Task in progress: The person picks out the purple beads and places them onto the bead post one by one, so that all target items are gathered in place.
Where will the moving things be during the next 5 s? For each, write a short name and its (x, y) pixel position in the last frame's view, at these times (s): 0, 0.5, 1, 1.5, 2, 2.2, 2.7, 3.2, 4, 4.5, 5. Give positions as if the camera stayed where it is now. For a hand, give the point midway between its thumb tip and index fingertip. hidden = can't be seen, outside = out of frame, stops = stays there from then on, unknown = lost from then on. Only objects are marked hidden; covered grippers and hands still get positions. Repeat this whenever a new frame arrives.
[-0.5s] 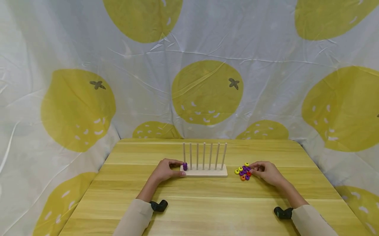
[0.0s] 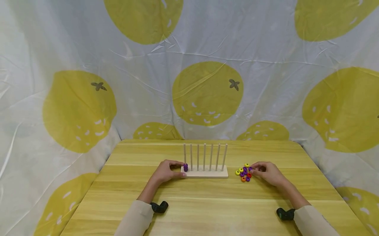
purple bead: (250, 168) (251, 160) (247, 151) (236, 140) (223, 137) (218, 137) (204, 136) (192, 139) (185, 142) (184, 143) (185, 163)
right hand: (248, 170) (248, 164) (244, 154) (233, 143) (219, 140) (215, 139) (200, 138) (188, 142) (181, 144) stops

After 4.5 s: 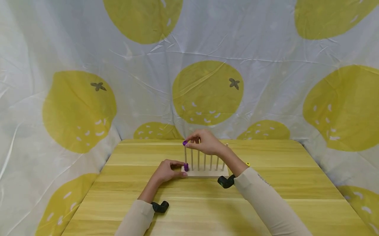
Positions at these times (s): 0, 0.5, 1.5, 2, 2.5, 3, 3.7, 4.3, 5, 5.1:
purple bead: (185, 143) (186, 163) stops
right hand: (181, 146) (183, 145) (200, 142) (216, 142) (233, 148) (243, 159) (248, 174) (248, 179) stops

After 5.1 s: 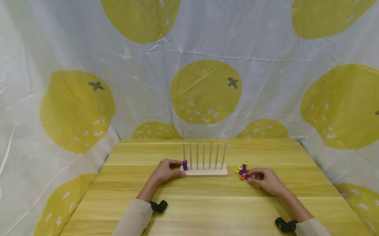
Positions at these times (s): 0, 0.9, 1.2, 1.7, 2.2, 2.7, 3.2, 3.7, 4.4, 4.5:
purple bead: (246, 177) (247, 172) (246, 166) (243, 155) (234, 143) (224, 137) (212, 136) (203, 136) (190, 138) (188, 139)
right hand: (244, 178) (244, 174) (244, 168) (240, 158) (231, 146) (220, 139) (209, 138) (199, 138) (185, 141) (183, 141)

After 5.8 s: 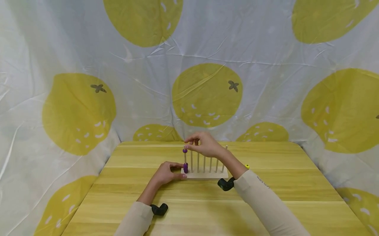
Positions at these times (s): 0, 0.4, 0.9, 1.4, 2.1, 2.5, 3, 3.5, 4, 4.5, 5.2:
purple bead: (185, 151) (185, 162) stops
right hand: (180, 147) (182, 146) (189, 143) (204, 141) (231, 144) (239, 150) (243, 161) (245, 168) (246, 172) (245, 174) (242, 175)

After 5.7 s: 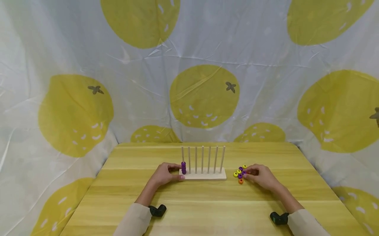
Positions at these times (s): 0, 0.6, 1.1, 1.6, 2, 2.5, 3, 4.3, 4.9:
purple bead: (243, 172) (241, 159) (237, 149) (227, 142) (214, 139) (200, 142) (193, 141) (183, 145) (183, 160)
right hand: (240, 174) (237, 161) (232, 151) (223, 145) (210, 142) (196, 144) (188, 144) (178, 148) (180, 147)

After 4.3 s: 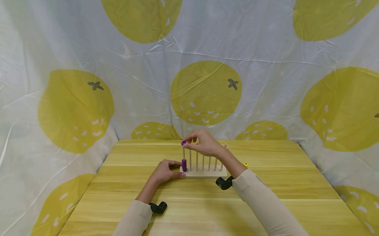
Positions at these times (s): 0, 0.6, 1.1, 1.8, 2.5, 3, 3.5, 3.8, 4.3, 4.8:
purple bead: (184, 143) (184, 158) stops
right hand: (179, 146) (181, 145) (194, 142) (220, 143) (237, 155) (242, 167) (243, 172) (243, 172) (241, 175) (238, 175)

